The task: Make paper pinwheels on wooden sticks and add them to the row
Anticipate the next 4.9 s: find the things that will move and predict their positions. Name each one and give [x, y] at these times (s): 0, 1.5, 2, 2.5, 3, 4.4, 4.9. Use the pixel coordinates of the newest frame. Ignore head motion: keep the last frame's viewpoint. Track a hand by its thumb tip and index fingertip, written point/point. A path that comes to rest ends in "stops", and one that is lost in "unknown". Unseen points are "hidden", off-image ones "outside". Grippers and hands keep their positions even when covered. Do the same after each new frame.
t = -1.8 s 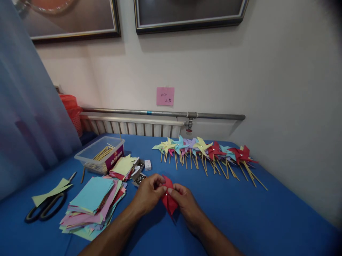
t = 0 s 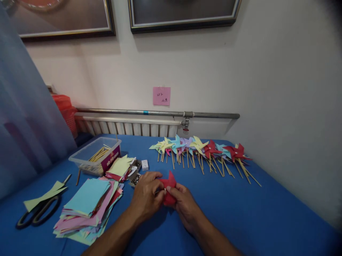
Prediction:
left hand: [161, 189]/[163, 192] [155, 184]/[156, 188] [157, 193]/[161, 197] [159, 192]/[163, 196] stops

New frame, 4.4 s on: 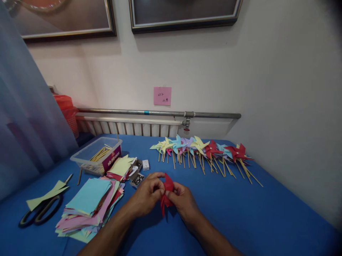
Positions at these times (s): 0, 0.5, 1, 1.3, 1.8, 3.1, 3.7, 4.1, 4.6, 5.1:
left hand: [160, 191]/[163, 195] [161, 191]/[163, 194] [161, 190]/[161, 194] [160, 190]/[161, 194] [159, 190]/[161, 193] [163, 191]/[164, 187] [164, 188]/[157, 190] stops
right hand: [164, 192]/[163, 190] [164, 192]/[163, 190] [164, 192]/[163, 188] [164, 191]/[165, 190] [164, 192]/[166, 192] [162, 191]/[166, 191] [165, 186]/[167, 182] [164, 188]/[164, 186] [164, 188]/[168, 191] [166, 186]/[165, 189]

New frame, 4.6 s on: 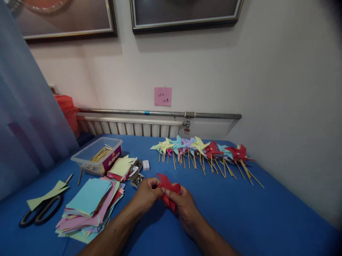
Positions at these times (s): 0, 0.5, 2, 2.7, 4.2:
left hand: [166, 189]/[160, 191] [167, 188]/[160, 191] [166, 182]/[160, 187] [163, 174]/[159, 185] [165, 188]/[159, 191]
right hand: [164, 188]/[168, 191] [166, 186]/[165, 190] [169, 182]/[167, 188] [170, 182]/[171, 185] [164, 187]/[169, 192]

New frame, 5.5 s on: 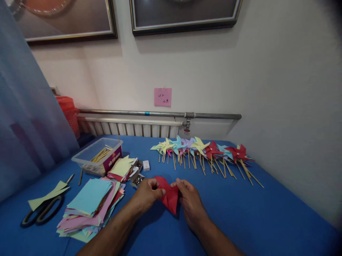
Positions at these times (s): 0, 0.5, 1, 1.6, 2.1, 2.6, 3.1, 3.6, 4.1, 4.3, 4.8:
red paper pinwheel: [168, 193] [163, 185] [162, 187] [164, 189] [165, 189] stops
left hand: [165, 190]/[157, 192] [161, 182]/[152, 185] [163, 183]/[155, 187] [165, 186]/[158, 189] [165, 186]/[159, 190] [167, 185]/[159, 190] [167, 187]/[158, 190] [168, 190]/[161, 193] stops
right hand: [176, 177]/[173, 185] [169, 181]/[169, 183] [166, 186]/[168, 189] [165, 186]/[169, 190] [166, 186]/[171, 187] [168, 186]/[172, 186] [168, 183]/[173, 173] [166, 186]/[169, 185] [167, 186]/[169, 182] stops

